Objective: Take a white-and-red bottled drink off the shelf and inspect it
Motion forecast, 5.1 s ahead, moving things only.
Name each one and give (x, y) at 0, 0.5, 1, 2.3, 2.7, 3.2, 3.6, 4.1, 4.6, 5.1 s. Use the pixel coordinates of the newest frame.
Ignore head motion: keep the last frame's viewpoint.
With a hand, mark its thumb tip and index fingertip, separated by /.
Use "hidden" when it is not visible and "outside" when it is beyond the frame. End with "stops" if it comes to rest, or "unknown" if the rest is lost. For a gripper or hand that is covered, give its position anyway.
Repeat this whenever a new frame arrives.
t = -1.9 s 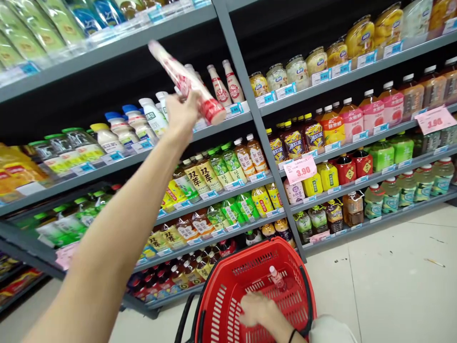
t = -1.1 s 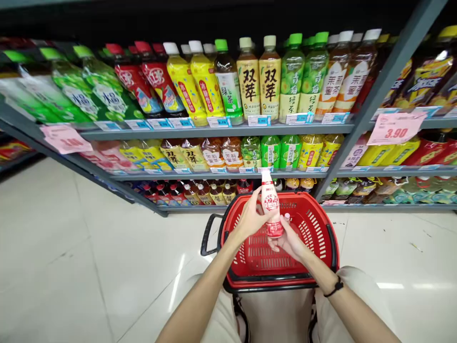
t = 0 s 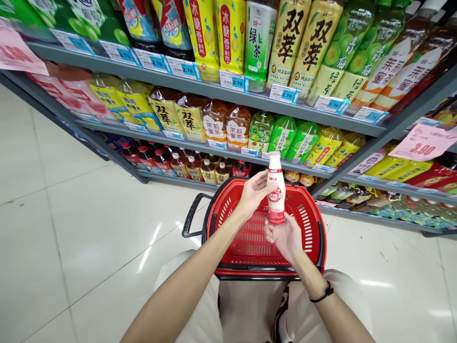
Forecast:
white-and-red drink bottle: (276, 190) (274, 193) (274, 193) (268, 188) (262, 193) (258, 197) (254, 198) stops
left hand: (279, 187)/(273, 173) (281, 194)/(270, 179) (282, 192)/(271, 178) (263, 169)/(274, 173) (250, 164)/(272, 175) (245, 162)/(263, 180) (242, 162)/(260, 178) stops
right hand: (281, 211)/(270, 215) (279, 213)/(270, 221) (280, 213)/(270, 220) (276, 212)/(271, 211) (258, 226)/(268, 212) (269, 220)/(255, 232) (263, 224)/(256, 228) (261, 225)/(256, 223) (265, 224)/(256, 230) (265, 223)/(257, 229)

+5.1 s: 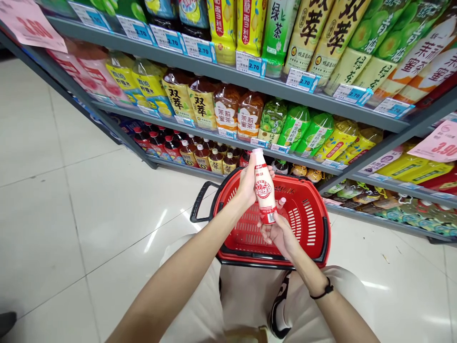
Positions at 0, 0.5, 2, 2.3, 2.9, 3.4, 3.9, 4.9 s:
white-and-red drink bottle: (264, 188) (270, 187) (269, 189) (269, 189) (290, 182) (274, 191) stops
left hand: (252, 150)/(268, 167) (262, 161)/(271, 161) (268, 169)/(270, 166) (267, 169)/(272, 166) (232, 153)/(231, 150) (269, 163)/(275, 167) (268, 163)/(267, 169) (269, 164)/(268, 170)
right hand: (273, 212)/(264, 218) (280, 208)/(268, 215) (280, 212)/(268, 220) (280, 211)/(269, 219) (292, 206)/(281, 211) (282, 214)/(270, 222) stops

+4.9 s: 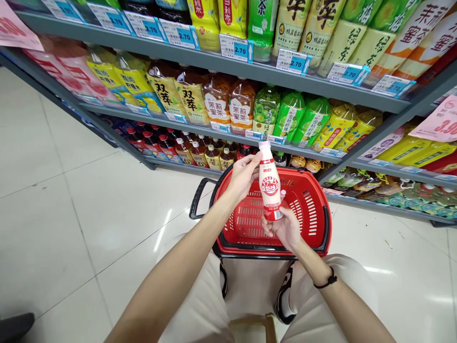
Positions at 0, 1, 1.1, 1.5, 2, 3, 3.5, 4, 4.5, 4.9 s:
left hand: (263, 154)/(263, 161) (264, 153)/(263, 163) (263, 153)/(261, 164) (264, 154)/(262, 163) (264, 153)/(266, 160) (252, 145)/(265, 153) (254, 146)/(265, 157) (252, 144)/(268, 158) (248, 143)/(267, 156) (257, 144)/(270, 161)
right hand: (279, 206)/(268, 215) (279, 206)/(268, 216) (278, 207)/(268, 216) (279, 207)/(268, 217) (280, 205)/(268, 214) (276, 206)/(291, 192) (283, 200)/(274, 205) (280, 201)/(268, 215) (278, 204)/(267, 219) (275, 207)/(267, 224)

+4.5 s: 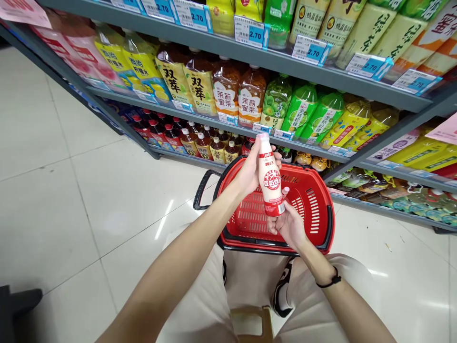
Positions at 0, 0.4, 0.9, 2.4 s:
white-and-red drink bottle: (270, 176) (272, 179) (265, 171) (286, 179)
left hand: (258, 135)/(276, 150) (267, 136)/(280, 155) (253, 129)/(270, 140) (262, 138)/(273, 140)
right hand: (284, 199)/(272, 213) (282, 203)/(272, 219) (281, 203)/(270, 211) (312, 195)/(290, 216)

